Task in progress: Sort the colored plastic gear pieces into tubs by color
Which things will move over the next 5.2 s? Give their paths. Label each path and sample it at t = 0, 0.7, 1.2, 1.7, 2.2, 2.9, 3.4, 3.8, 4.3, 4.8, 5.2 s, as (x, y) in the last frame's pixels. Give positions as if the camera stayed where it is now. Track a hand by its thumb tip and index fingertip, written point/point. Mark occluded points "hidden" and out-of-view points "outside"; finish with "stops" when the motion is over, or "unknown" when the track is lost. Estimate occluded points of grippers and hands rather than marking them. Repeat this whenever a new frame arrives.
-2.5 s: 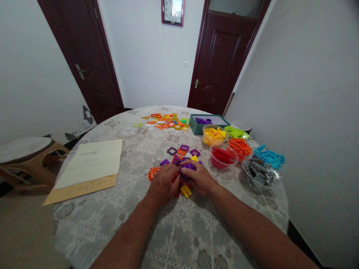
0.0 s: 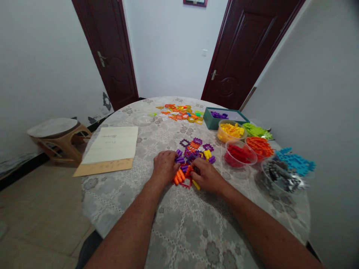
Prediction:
bunch of purple peg pieces: (179, 157) (179, 156) (179, 155) (189, 157) (192, 163) (213, 152) (204, 157) (199, 156) (208, 155) (200, 155) (199, 152)
left hand: (177, 164)/(179, 157) (177, 164)/(178, 159) (177, 160)/(177, 159) (189, 161)/(189, 152) (195, 167)/(191, 160) (174, 152)/(173, 146) (181, 157)/(182, 149) (195, 167)/(198, 152) (190, 166)/(190, 155) (193, 157)/(193, 156) (186, 149)/(187, 150)
right hand: (193, 173)/(192, 173) (195, 170)/(188, 167) (188, 170)/(185, 167) (196, 159)/(196, 158) (195, 160)/(194, 156) (205, 152)/(206, 152) (201, 158)/(198, 154) (196, 158)/(194, 151) (204, 150)/(206, 152) (197, 157)/(198, 157) (199, 153)/(198, 152)

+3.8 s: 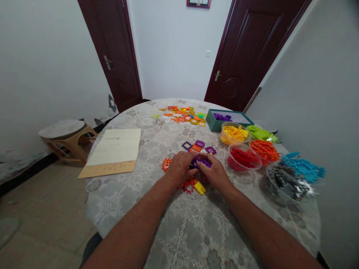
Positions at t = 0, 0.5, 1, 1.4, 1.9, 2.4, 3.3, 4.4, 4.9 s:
bunch of purple peg pieces: (201, 161) (210, 160) (202, 160) (201, 156) (218, 113) (220, 114) hidden hidden hidden
left hand: (197, 171)/(200, 156) (192, 170)/(192, 158) (195, 161)/(195, 160) (187, 153)/(189, 154) (168, 150)/(170, 151) (169, 151)/(170, 151) (176, 156)/(181, 147) (185, 162)/(187, 158) (192, 156)/(193, 158)
right hand: (198, 162)/(196, 155) (206, 154)/(208, 156) (199, 161)/(200, 161) (200, 157)/(200, 156) (220, 110)/(224, 111) unknown

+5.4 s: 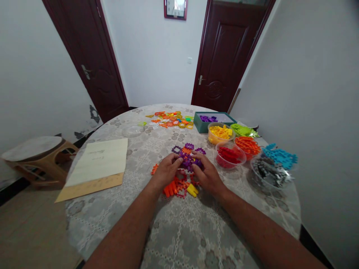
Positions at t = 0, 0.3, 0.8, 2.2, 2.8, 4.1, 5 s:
bunch of purple gears: (190, 162) (193, 164) (195, 168) (206, 118) (202, 119) hidden hidden
stack of purple gear plates: hidden hidden hidden (191, 165) (189, 164) (188, 168) (182, 161)
left hand: (185, 158)/(184, 161) (190, 165)/(192, 165) (187, 163)/(189, 166) (157, 156)/(158, 158) (158, 156)/(159, 157) (175, 163)/(178, 160) (178, 163)/(182, 160)
right hand: (194, 165)/(190, 158) (195, 160)/(191, 156) (194, 170)/(190, 161) (209, 111)/(208, 110) (193, 166)/(186, 161) (191, 167)/(193, 164) (185, 161)/(185, 156)

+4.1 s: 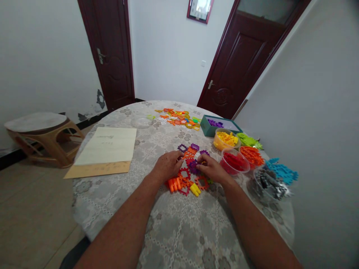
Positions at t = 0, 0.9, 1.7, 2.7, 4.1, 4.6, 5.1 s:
stack of purple gear plates: (194, 167) (191, 159) (178, 150) (175, 152) (172, 151) (171, 150) (168, 151)
purple square gear: (205, 153) (205, 153) (205, 153) (204, 156) (195, 147) (178, 151) hidden
left hand: (182, 160)/(184, 157) (187, 160)/(190, 158) (175, 149)/(175, 145) (176, 153)/(177, 149) (175, 150)/(172, 146) (175, 151)/(173, 145) (168, 149)/(166, 145)
right hand: (197, 167)/(198, 164) (193, 159)/(193, 155) (203, 160)/(200, 155) (205, 160)/(205, 156) (198, 149)/(197, 150) (176, 154)/(174, 151) (183, 151)/(183, 150)

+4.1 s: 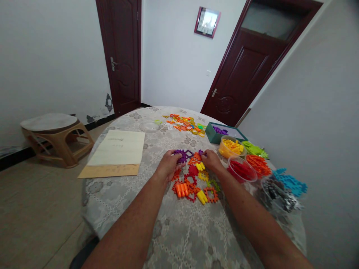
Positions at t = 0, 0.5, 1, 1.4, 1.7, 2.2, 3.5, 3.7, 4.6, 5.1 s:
stack of purple gear plates: (180, 156) (179, 155) (176, 155) (177, 156) (180, 156) (181, 152) (224, 130) (224, 130) hidden hidden
purple square gear: (201, 153) (186, 156) hidden hidden hidden hidden hidden hidden hidden hidden
orange square frame gear: (210, 195) (210, 195) (210, 195) (210, 195) (210, 195) (210, 195) (210, 195) (210, 195) (213, 192) (216, 181)
left hand: (183, 155)/(180, 151) (184, 156)/(182, 150) (177, 154)/(175, 150) (175, 149)/(176, 149) (184, 155)/(182, 151) (185, 157)/(184, 147) (176, 150)/(175, 149) (177, 151)/(176, 149) (184, 155)/(184, 153) (195, 183)/(197, 179)
right hand: (204, 156)/(203, 157) (185, 159)/(183, 156) (190, 156)/(190, 155) (193, 156)/(192, 155) (189, 160)/(188, 158) (188, 154)/(190, 145) (232, 121)/(234, 122) (231, 123)/(233, 122) (212, 199)/(210, 188) (217, 179)/(215, 179)

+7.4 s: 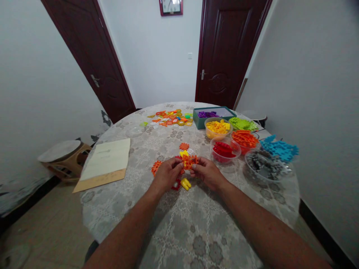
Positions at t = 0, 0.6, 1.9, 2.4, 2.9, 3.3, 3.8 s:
orange square frame gear: (190, 161) (224, 142) hidden hidden hidden hidden hidden
bunch of orange gears: (186, 161) (221, 141) hidden hidden hidden hidden hidden
orange lattice gear: (156, 167) (156, 167) (157, 168) (158, 166) (158, 167) (158, 165) (168, 168)
left hand: (185, 164)/(186, 165) (152, 152)/(153, 150) (160, 171)/(159, 160) (160, 168)/(158, 169) (160, 166)/(161, 167) (158, 164)/(160, 164) (166, 164)/(168, 165)
right hand: (191, 166)/(192, 162) (224, 145)/(223, 140) (206, 167)/(203, 164) (188, 174)/(183, 170) (176, 185)/(171, 178) (170, 187)/(167, 181) (179, 171)/(177, 165)

